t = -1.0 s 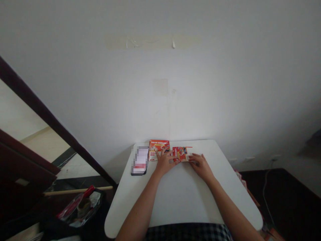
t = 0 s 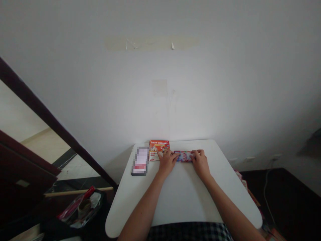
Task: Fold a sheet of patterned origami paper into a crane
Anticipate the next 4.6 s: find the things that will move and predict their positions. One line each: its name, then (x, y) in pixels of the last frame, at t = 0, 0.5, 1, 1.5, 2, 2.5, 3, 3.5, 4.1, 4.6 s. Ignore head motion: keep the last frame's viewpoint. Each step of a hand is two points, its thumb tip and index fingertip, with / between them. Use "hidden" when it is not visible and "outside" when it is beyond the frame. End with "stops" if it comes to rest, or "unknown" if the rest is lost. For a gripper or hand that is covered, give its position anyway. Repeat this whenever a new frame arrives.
left hand: (178, 157)/(180, 154) (179, 159)/(181, 156) (179, 158)/(181, 155) (179, 157)/(181, 154) (180, 157)/(182, 155) (182, 159)/(183, 154) stops

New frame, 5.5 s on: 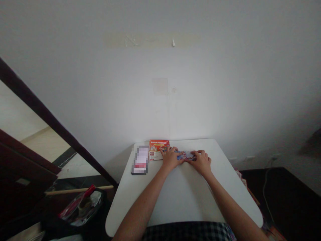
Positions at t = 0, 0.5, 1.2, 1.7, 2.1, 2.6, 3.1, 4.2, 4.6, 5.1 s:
left hand: (185, 159)/(184, 153) (185, 159)/(184, 154) (182, 157)/(180, 161) (182, 163)/(184, 156) (182, 162)/(183, 156) (182, 162)/(183, 156) (182, 163)/(183, 156) (185, 168)/(184, 155) stops
right hand: (188, 159)/(192, 153) (196, 158)/(193, 153) (194, 152)/(193, 151) (190, 150)/(188, 149) (189, 152)/(189, 152) (191, 160)/(189, 160) (193, 166)/(191, 167) (194, 167)/(192, 167) (192, 163)/(191, 163) (190, 154)/(189, 155)

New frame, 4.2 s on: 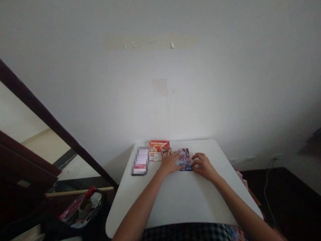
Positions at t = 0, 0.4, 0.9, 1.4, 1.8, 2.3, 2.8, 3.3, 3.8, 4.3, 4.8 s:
right hand: (194, 167)/(192, 167) (192, 164)/(191, 164) (190, 155)/(189, 155) (188, 150)/(189, 150) (189, 148)/(188, 148) (190, 147)/(189, 148) (189, 151)/(188, 152) (192, 160)/(190, 160) (190, 158)/(189, 158) (192, 163)/(190, 164) (193, 165)/(191, 165)

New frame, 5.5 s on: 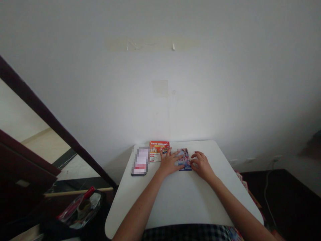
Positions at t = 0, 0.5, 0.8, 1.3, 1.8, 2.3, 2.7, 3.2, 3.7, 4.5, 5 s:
left hand: (184, 167)/(184, 156) (184, 169)/(184, 158) (184, 169)/(184, 158) (184, 169)/(184, 158) (184, 169)/(184, 157) (181, 168)/(182, 156) (175, 159)/(177, 154) (180, 165)/(180, 157) stops
right hand: (192, 164)/(190, 164) (191, 164)/(190, 164) (190, 158)/(189, 159) (188, 150)/(188, 151) (189, 150)/(187, 148) (191, 154)/(186, 152) (192, 159)/(191, 156) (192, 164)/(194, 162) (191, 164)/(188, 160) (191, 162)/(189, 160) (191, 160)/(189, 159)

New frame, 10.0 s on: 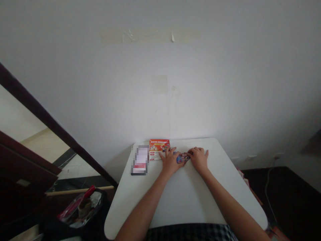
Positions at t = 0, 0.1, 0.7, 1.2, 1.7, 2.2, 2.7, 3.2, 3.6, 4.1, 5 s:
right hand: (189, 153)/(188, 154) (189, 153)/(188, 153) (192, 153)/(193, 150) (194, 155)/(193, 154) (196, 153)/(195, 152) (195, 151)/(195, 149) (194, 153)/(194, 153) (191, 155)/(192, 153) (190, 157)/(191, 155) (189, 158)/(189, 156) (188, 160)/(190, 155)

